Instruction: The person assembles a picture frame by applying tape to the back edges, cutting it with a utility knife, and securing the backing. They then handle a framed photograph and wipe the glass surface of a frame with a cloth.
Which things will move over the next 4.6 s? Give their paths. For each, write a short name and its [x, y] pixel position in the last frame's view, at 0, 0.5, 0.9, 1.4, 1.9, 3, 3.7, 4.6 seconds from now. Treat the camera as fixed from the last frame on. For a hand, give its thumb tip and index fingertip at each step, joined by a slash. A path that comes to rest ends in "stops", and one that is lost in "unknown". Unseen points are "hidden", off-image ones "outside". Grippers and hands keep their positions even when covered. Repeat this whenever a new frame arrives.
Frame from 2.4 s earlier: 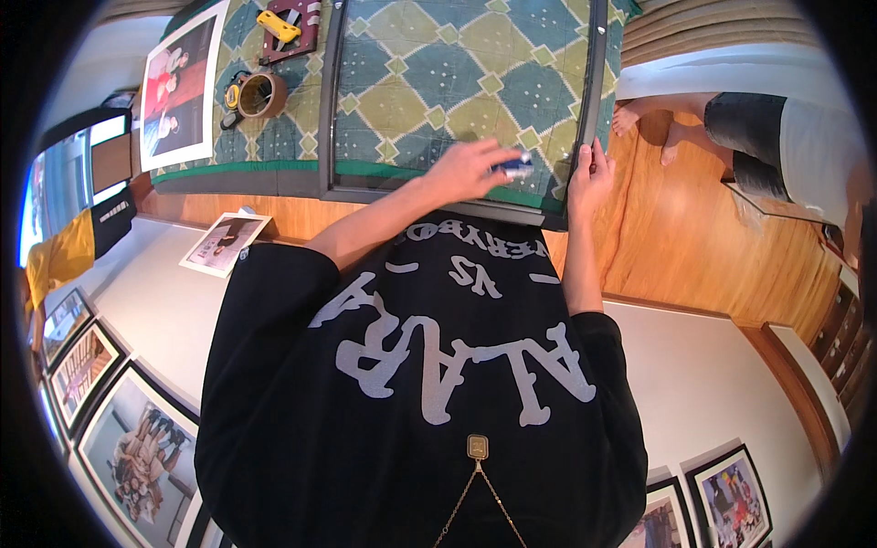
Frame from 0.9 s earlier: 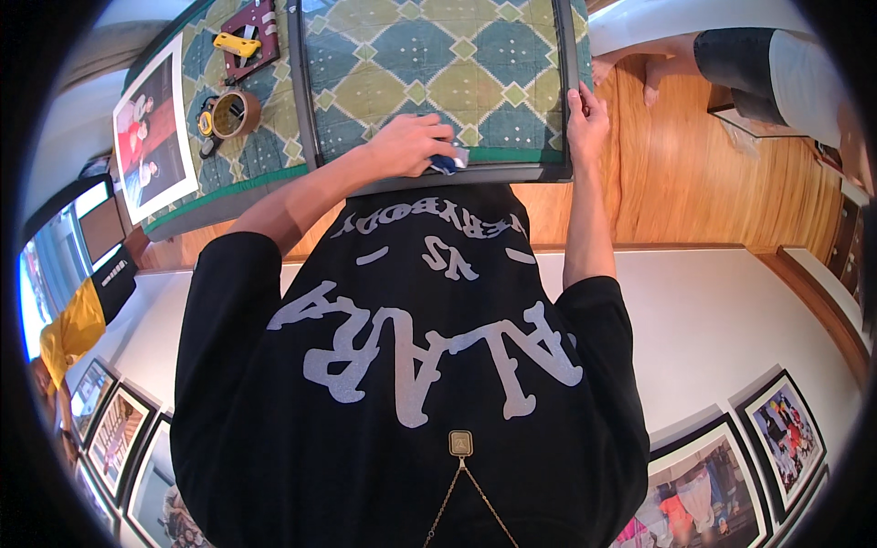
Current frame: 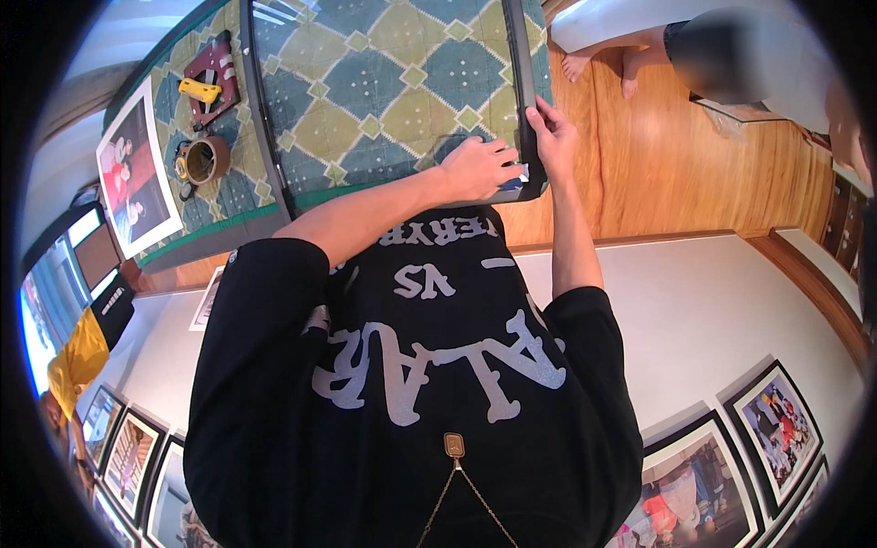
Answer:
blue and white cloth: [514, 178] [507, 83] outside outside [256, 5] [367, 106] [398, 71] [335, 220]
dark picture frame with glass: [391, 89] [383, 78] [383, 71] [385, 68] [391, 74] [349, 85] [382, 97] [385, 99]
left hand: [495, 186]/[510, 172] [495, 89]/[502, 74] outside outside [256, 11]/[248, 8] [273, 170]/[290, 146] [301, 188]/[293, 181] [304, 189]/[298, 180]
right hand: [527, 109]/[533, 98] [525, 118]/[529, 107] [523, 124]/[527, 113] [526, 124]/[532, 111] [530, 124]/[534, 113] [378, 136]/[382, 68] [405, 111]/[393, 86] [371, 198]/[367, 176]

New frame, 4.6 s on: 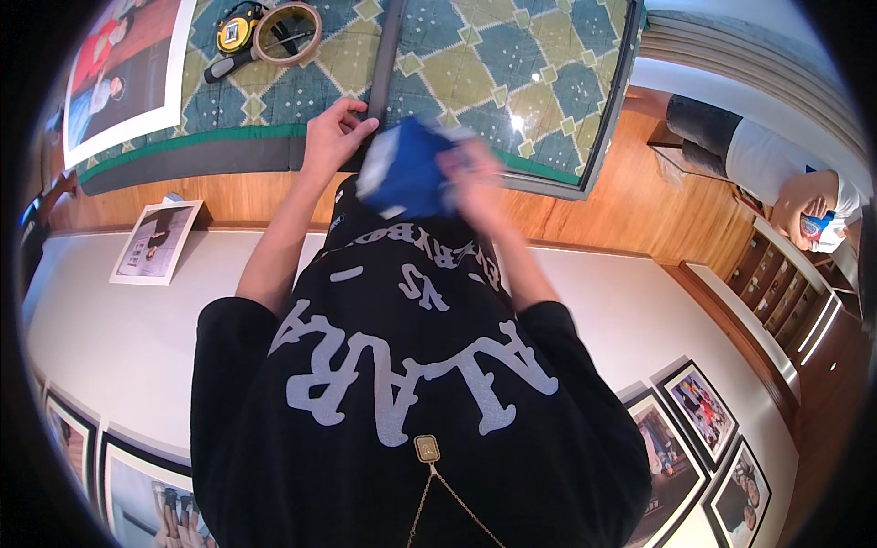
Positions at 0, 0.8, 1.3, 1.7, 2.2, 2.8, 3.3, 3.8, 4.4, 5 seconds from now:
blue and white cloth: [408, 169] [545, 69] [617, 47] [600, 16] outside outside [446, 53] [421, 142] [517, 133] [577, 157]
dark picture frame with glass: [504, 75] [502, 62] [512, 43] [507, 39] [509, 32] [502, 29] [506, 38] [503, 49] [499, 75] [490, 88]
left hand: [373, 122]/[362, 110] [397, 49]/[389, 30] [388, 48]/[379, 29] [379, 55]/[369, 34] [386, 57]/[377, 36] [391, 48]/[382, 30] [392, 41]/[383, 26] [392, 37]/[383, 22] [385, 31]/[370, 19] [358, 30]/[344, 22]
right hand: [466, 160]/[465, 137] [543, 69]/[562, 70] [616, 43]/[618, 43] [618, 9]/[621, 7] outside outside [407, 79]/[402, 55] [405, 190]/[385, 164] [502, 178]/[497, 166] [562, 187]/[560, 180]

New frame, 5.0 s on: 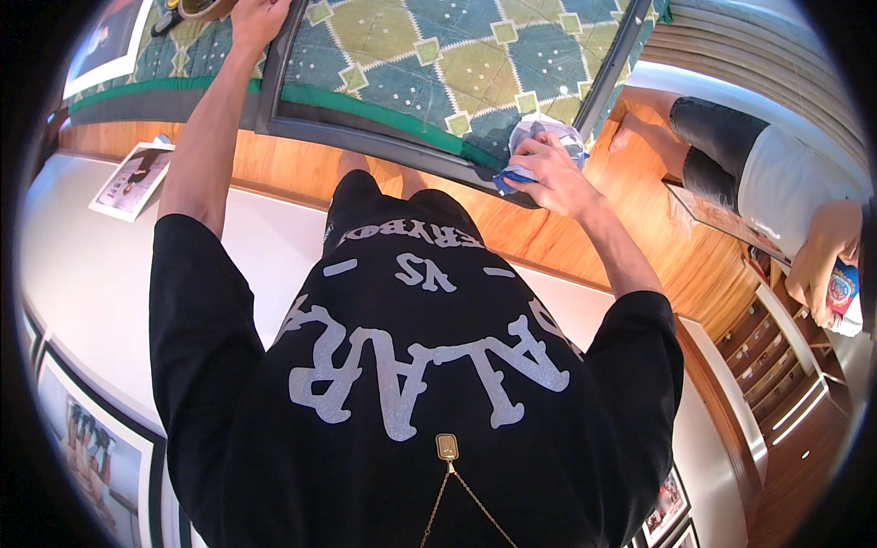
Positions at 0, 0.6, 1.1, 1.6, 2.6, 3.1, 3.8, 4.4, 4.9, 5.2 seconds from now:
blue and white cloth: [540, 148] [583, 245] [535, 191] [527, 233] [490, 267] [530, 187] [508, 200] [552, 110] [600, 25] outside
dark picture frame with glass: [445, 55] [446, 53] [453, 45] [464, 15] [450, 29] [451, 34] [459, 22] [461, 7] outside outside
left hand: outside outside outside [304, 43]/[286, 20] [275, 92]/[257, 68] [258, 81]/[246, 60] [272, 34]/[264, 24] outside [295, 5]/outside [297, 5]/outside
right hand: [512, 184]/[513, 174] [570, 250]/[576, 252] [537, 200]/[544, 181] [529, 225]/[550, 200] [479, 255]/[489, 243] [525, 186]/[534, 181] [538, 167]/[540, 181] [589, 81]/[601, 90] [629, 1]/[646, 13] outside

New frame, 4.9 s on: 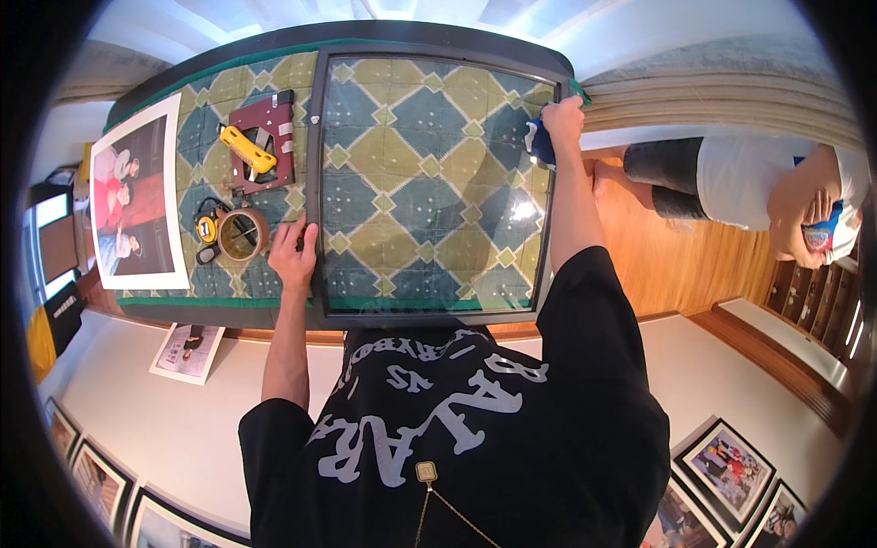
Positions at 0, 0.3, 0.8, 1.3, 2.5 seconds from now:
blue and white cloth: [540, 141] [514, 113] [530, 114] [418, 99] [400, 279]
right hand: [554, 106]/[571, 106] [511, 73]/[519, 75] [540, 78]/[545, 87] [418, 55]/[428, 59] [339, 297]/[341, 290]

